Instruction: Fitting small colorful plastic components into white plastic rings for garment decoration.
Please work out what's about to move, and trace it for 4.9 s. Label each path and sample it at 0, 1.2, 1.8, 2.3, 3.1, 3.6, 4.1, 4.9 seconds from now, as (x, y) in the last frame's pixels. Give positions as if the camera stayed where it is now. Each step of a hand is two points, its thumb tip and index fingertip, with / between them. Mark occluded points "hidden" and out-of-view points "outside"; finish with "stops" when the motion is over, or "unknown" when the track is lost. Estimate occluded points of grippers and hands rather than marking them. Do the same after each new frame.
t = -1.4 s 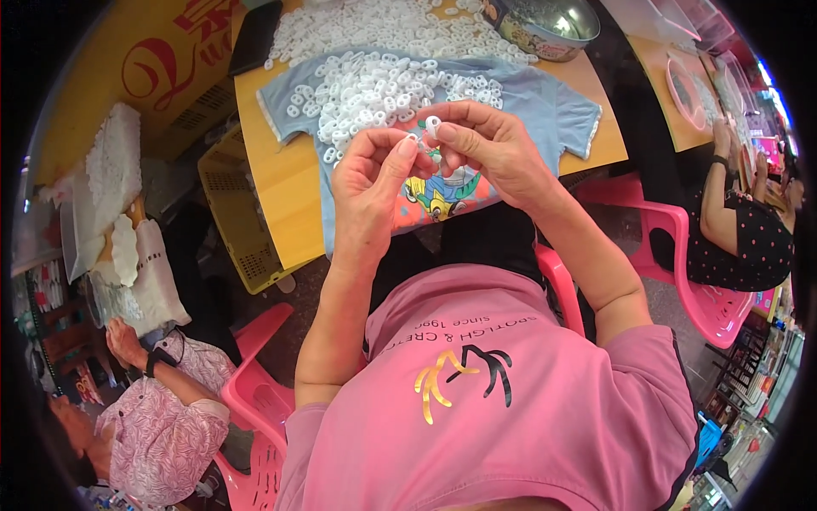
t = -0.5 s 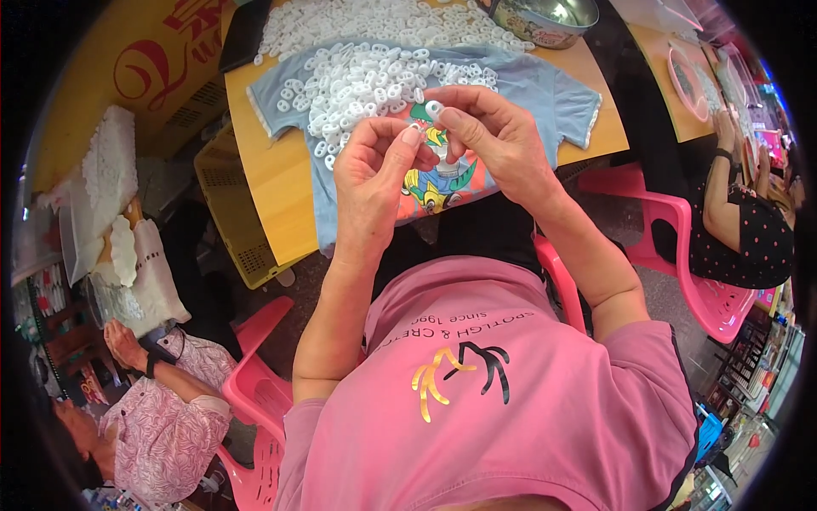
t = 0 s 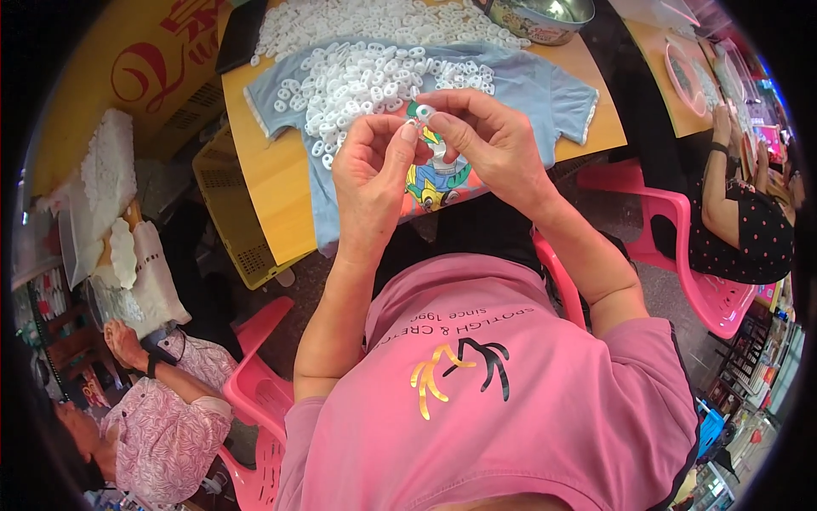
white oval plastic ring: (425, 112) (393, 156) hidden hidden hidden hidden hidden hidden
left hand: (412, 127)/(411, 127) (380, 165)/(424, 149) (216, 196)/(208, 185) (231, 205)/(209, 200) (466, 153)/(477, 131) (468, 163)/(477, 145) (475, 134)/(476, 128) (478, 152)/(478, 148)
right hand: (437, 121)/(423, 101) (405, 156)/(397, 97) (488, 108)/(481, 99) (495, 106)/(500, 99) (481, 140)/(473, 146) (486, 154)/(472, 151) (499, 131)/(495, 132) (526, 76)/(528, 70)

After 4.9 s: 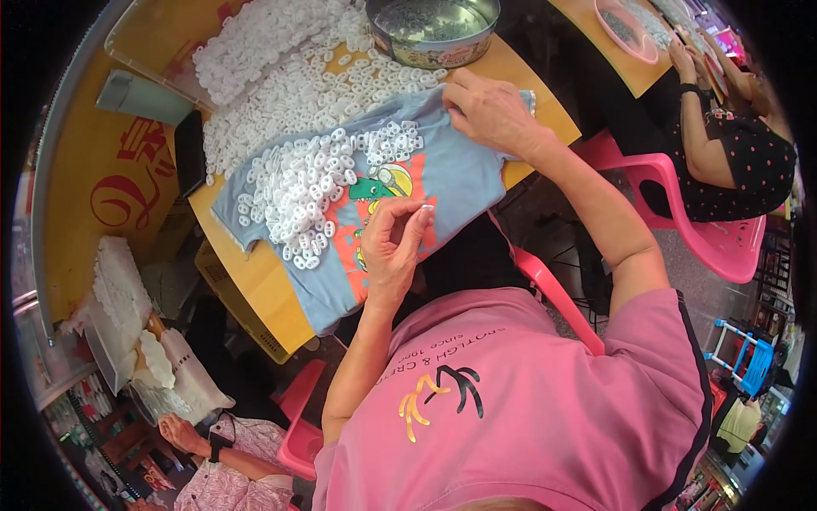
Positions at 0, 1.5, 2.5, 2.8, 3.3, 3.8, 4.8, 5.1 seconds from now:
small white plastic insert: (426, 207) (410, 198) (385, 202) (382, 201) (384, 210) (369, 205) (376, 218) (374, 210)
left hand: (424, 212)/(423, 208) (409, 202)/(408, 195) (386, 212)/(384, 208) (382, 213)/(381, 209) (384, 217)/(384, 218) (365, 210)/(370, 204) (378, 220)/(380, 218) (374, 216)/(377, 215)
right hand: (453, 108)/(453, 100) (445, 110)/(437, 100) (399, 183)/(394, 192) (399, 180)/(391, 189) (389, 196)/(391, 197) (376, 188)/(376, 192) (382, 218)/(389, 213) (386, 208)/(392, 199)

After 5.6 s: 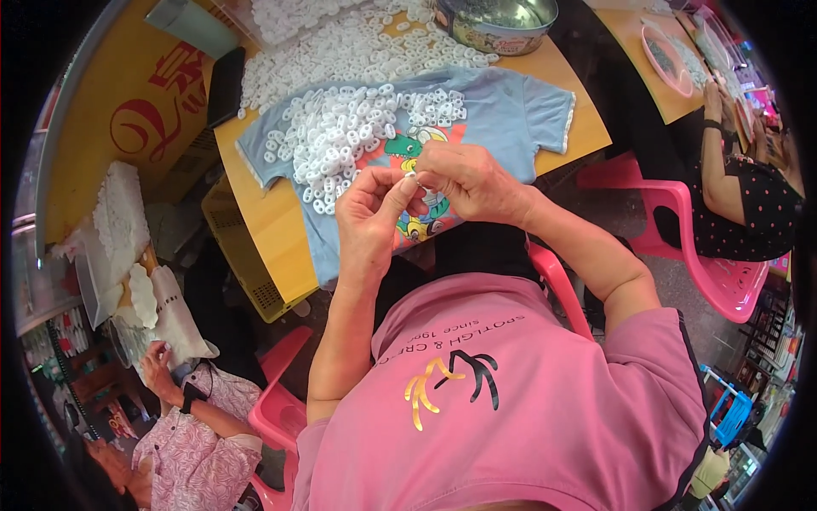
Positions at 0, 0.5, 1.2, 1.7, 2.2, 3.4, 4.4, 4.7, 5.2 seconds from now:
small white plastic insert: (411, 176) (414, 182) (376, 174) (391, 167) (392, 166) (398, 161) stops
white oval plastic ring: hidden hidden hidden (409, 139) (403, 151) (411, 148) (411, 148) (406, 154) (408, 157)
left hand: (412, 181)/(412, 180) (416, 186)/(413, 186) (376, 178)/(378, 176) (388, 172)/(391, 164) (389, 169)/(394, 160) (398, 165)/(398, 165) (400, 164)/(399, 167) stops
right hand: (423, 182)/(428, 178) (428, 187)/(433, 179) (393, 136)/(401, 124) (419, 140)/(410, 139) (418, 157)/(409, 142) (423, 151)/(410, 139) (424, 148)/(411, 137) (420, 156)/(409, 143) (420, 164)/(412, 150)

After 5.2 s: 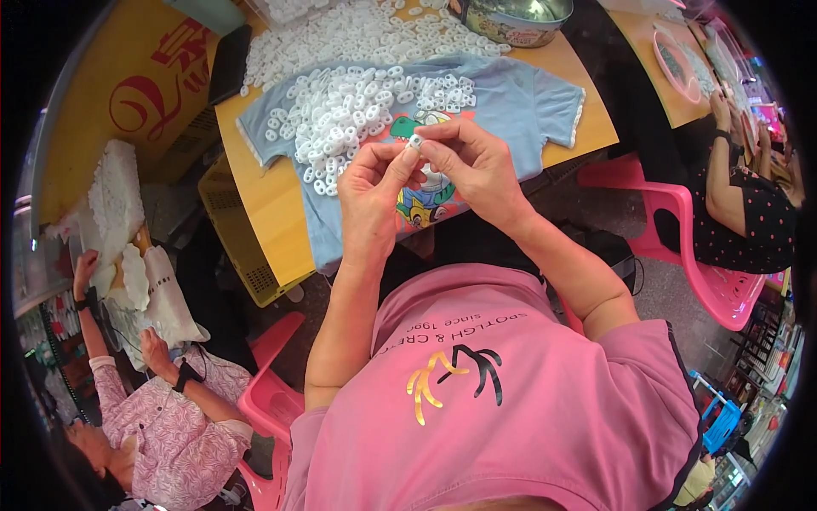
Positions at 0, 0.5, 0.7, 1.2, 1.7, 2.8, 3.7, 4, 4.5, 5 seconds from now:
white oval plastic ring: (416, 141) (371, 200) (355, 210) (242, 231) hidden hidden hidden hidden hidden hidden
left hand: (411, 152)/(412, 151) (359, 207)/(400, 181) (348, 221)/(382, 195) (253, 226)/(247, 207) (236, 237)/(213, 231) (426, 149)/(426, 147) (426, 156)/(425, 152) stops
right hand: (428, 148)/(420, 133) (387, 196)/(372, 141) (370, 210)/(360, 148) (415, 140)/(408, 127) (436, 109)/(434, 98) (486, 118)/(486, 112) (519, 72)/(523, 69) (523, 78)/(526, 80) (515, 100)/(507, 88) (517, 98)/(508, 88)

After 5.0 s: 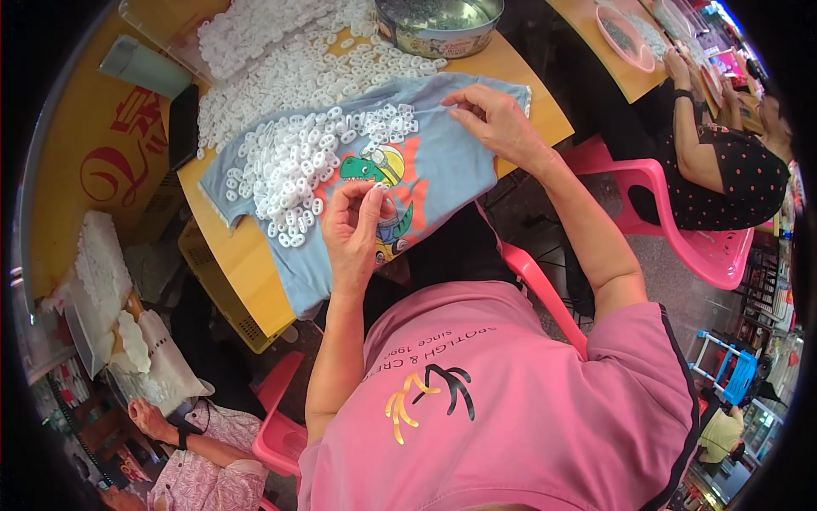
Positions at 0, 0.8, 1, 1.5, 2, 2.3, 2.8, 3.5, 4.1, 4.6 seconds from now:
small white plastic insert: (380, 187) (384, 187) (382, 188) (383, 188) (378, 177) (372, 175) (364, 179) (352, 178) (363, 203) (367, 211)
left hand: (377, 192)/(377, 188) (378, 193)/(377, 188) (377, 193)/(378, 188) (378, 193)/(378, 188) (375, 183)/(376, 180) (368, 180)/(371, 177) (359, 185)/(361, 178) (346, 180)/(350, 181) (357, 208)/(360, 205) (365, 217)/(366, 215)
right hand: (460, 112)/(451, 103) (461, 120)/(456, 111) (466, 108)/(454, 100) (465, 121)/(465, 114) (462, 115)/(459, 107) (427, 136)/(416, 129) (378, 167)/(371, 169) (361, 174)/(360, 175) (381, 201)/(384, 192) (379, 216)/(383, 210)

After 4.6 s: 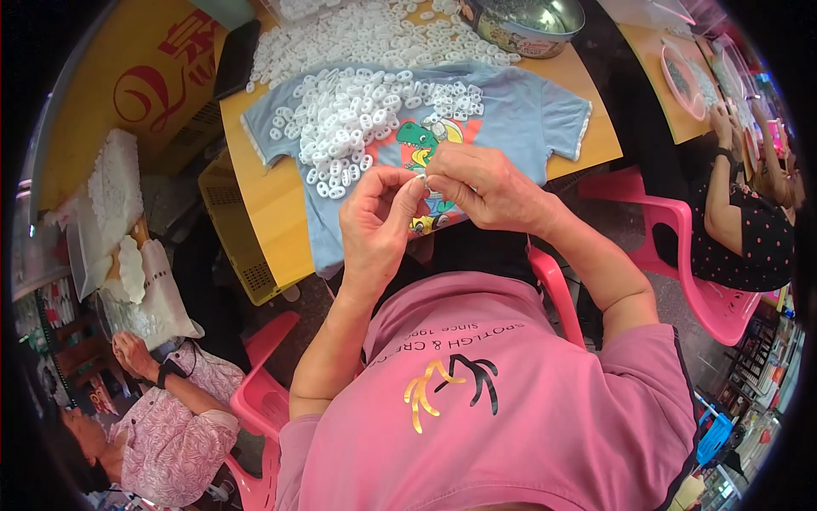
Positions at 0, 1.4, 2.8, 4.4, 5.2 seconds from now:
small white plastic insert: (421, 178) (395, 148) (401, 146) (393, 144) (407, 148)
left hand: (419, 182)/(418, 181) (391, 152)/(394, 148) (399, 149)/(401, 149) (390, 147)/(394, 146) (400, 152)/(414, 154)
right hand: (433, 185)/(438, 180) (434, 128)/(420, 128) (424, 142)/(418, 132) (448, 115)/(440, 102) (426, 155)/(421, 142)

